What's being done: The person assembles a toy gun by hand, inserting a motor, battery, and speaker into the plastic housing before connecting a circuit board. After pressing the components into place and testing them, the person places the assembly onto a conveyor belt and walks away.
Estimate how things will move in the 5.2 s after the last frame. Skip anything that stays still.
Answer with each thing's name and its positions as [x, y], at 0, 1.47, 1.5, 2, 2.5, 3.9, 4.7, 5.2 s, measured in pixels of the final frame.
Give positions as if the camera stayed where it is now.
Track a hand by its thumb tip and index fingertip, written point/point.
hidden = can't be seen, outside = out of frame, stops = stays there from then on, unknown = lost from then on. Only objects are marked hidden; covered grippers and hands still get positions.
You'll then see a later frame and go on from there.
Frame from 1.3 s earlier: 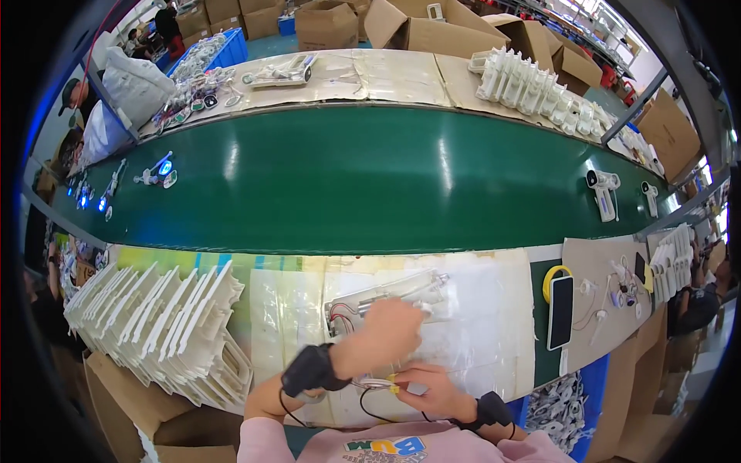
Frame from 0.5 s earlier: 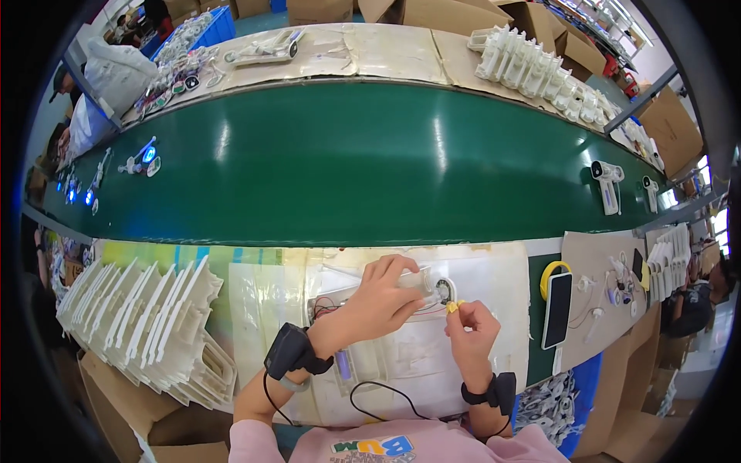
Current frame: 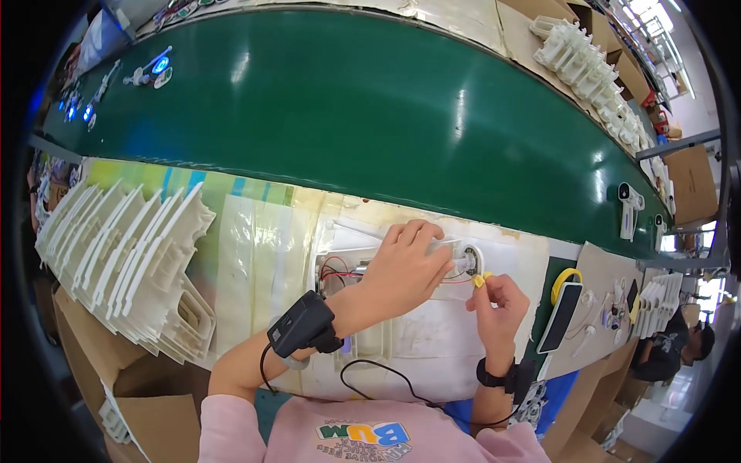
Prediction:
left hand: [449, 268]/[439, 261] [446, 281]/[436, 275] [446, 281]/[436, 275] [440, 283]/[434, 272] [371, 260]/[370, 255] [398, 294]/[394, 286] [357, 299]/[350, 299] [355, 295]/[351, 264]
right hand: [478, 284]/[481, 288] [477, 291]/[482, 298] [477, 292]/[481, 299] [468, 296]/[474, 301] [453, 275]/[440, 258] [427, 301]/[429, 295] [395, 336]/[407, 340] [371, 334]/[388, 327]

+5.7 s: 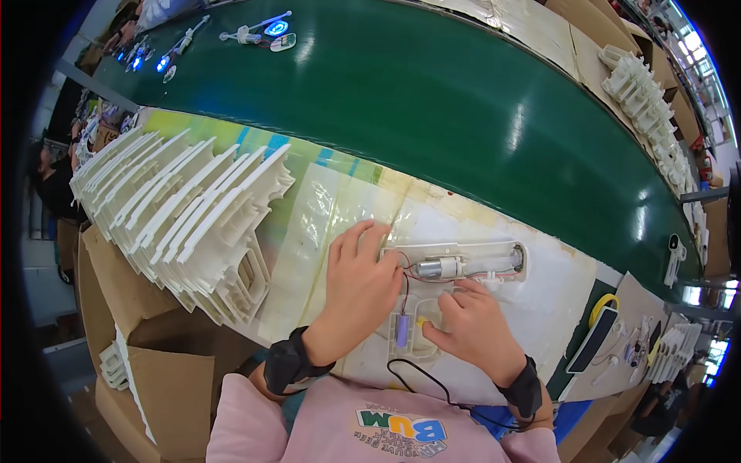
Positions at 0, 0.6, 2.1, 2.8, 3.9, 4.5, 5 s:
white toy gun housing with motor and battery: [438, 277] [440, 279] [440, 278] [443, 281] [598, 157] [631, 181] [631, 181]
left hand: [396, 271]/[399, 259] [397, 284]/[400, 277] [495, 268]/[490, 264] [367, 298]/[363, 290] [381, 288]/[384, 279] [352, 243]/[356, 230] unknown
right hand: [427, 321]/[449, 314] [418, 325]/[442, 313] [525, 268]/[526, 262] [449, 333]/[457, 333] [581, 191]/[593, 188] [537, 238]/[538, 237] [533, 237]/[535, 238]

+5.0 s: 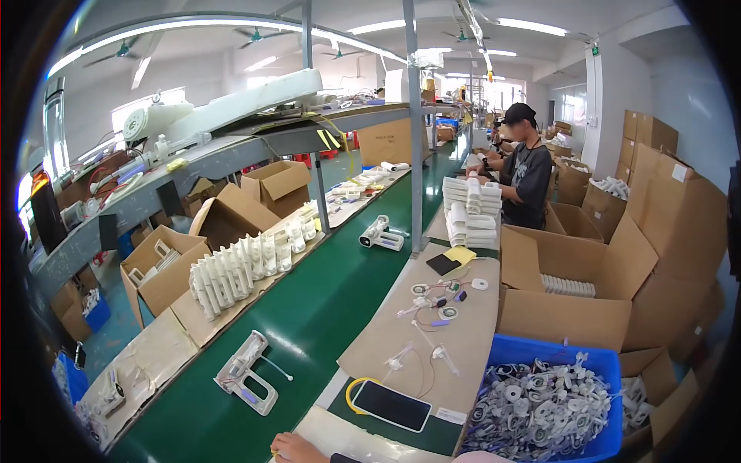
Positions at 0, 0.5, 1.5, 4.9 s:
right hand: [280, 457]/[282, 456] [270, 455]/[280, 453] outside outside

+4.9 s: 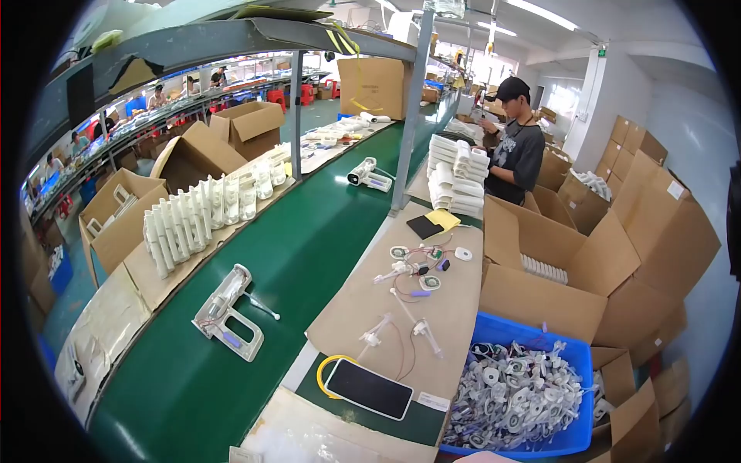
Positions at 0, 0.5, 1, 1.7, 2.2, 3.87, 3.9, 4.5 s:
wired motor, battery and circuit board assembly: hidden hidden hidden [168, 436] [184, 433] outside outside outside

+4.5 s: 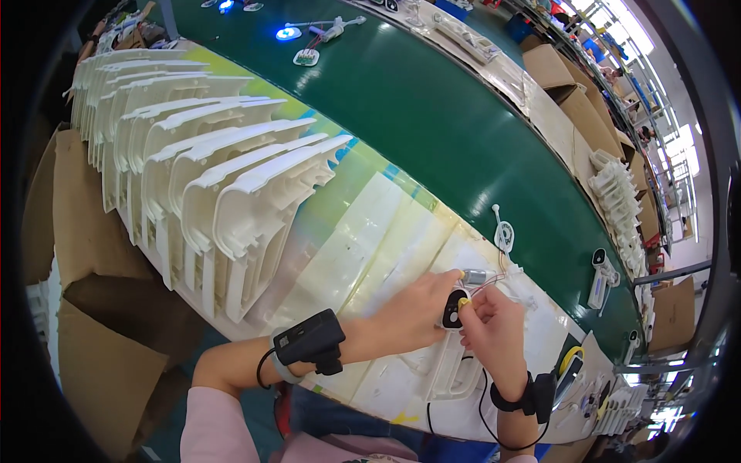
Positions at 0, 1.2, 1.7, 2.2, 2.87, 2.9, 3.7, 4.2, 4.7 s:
wired motor, battery and circuit board assembly: [472, 279] [462, 278] [457, 276] [464, 278] [459, 281] [459, 281] [461, 273] [463, 280] [465, 279]
left hand: [443, 328]/[457, 274] [436, 337]/[444, 285] [437, 336]/[446, 283] [440, 338]/[449, 286] [438, 342]/[457, 332] [437, 341]/[455, 332] [434, 340]/[452, 333] [430, 328]/[452, 324] [430, 330]/[444, 325]
right hand: [465, 308]/[471, 314] [475, 326]/[492, 309] [465, 316]/[488, 307] [478, 323]/[487, 320] [465, 362]/[492, 340] [466, 363]/[489, 344] [439, 388]/[458, 360] [437, 375]/[447, 356] [422, 382]/[432, 369]

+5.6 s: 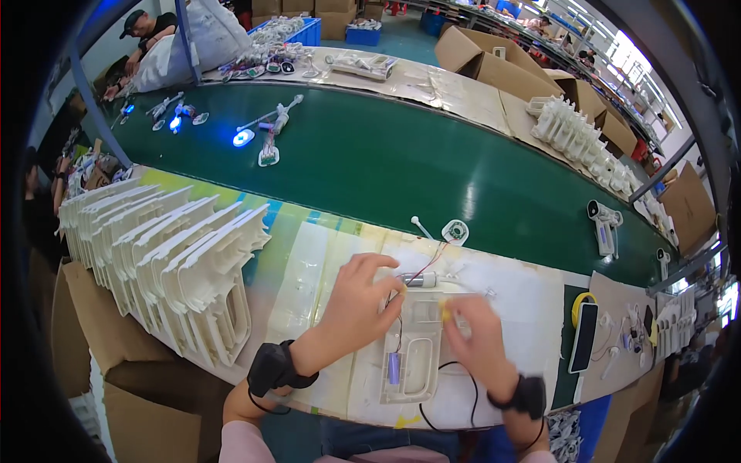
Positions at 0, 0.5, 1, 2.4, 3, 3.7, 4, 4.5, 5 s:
white toy gun housing half: [419, 324] [415, 327] [417, 331] [442, 336] [435, 332] [431, 332] stops
wired motor, battery and circuit board assembly: [419, 281] [419, 287] [427, 312] [460, 305] [465, 318] [462, 318] [457, 318] stops
left hand: [401, 306]/[399, 292] [393, 327]/[387, 306] [393, 329]/[391, 302] [454, 296]/[462, 280] [468, 312]/[473, 306] [476, 320]/[471, 315] [481, 320]/[475, 315] [471, 322]/[470, 316] [473, 324]/[470, 318]
right hand: [442, 327]/[444, 308] [444, 292]/[438, 267] [462, 290]/[453, 284] [425, 387]/[436, 378] [497, 335]/[504, 338] [504, 335]/[511, 336] [509, 329]/[514, 332] [514, 321]/[518, 324] [512, 324]/[518, 324]

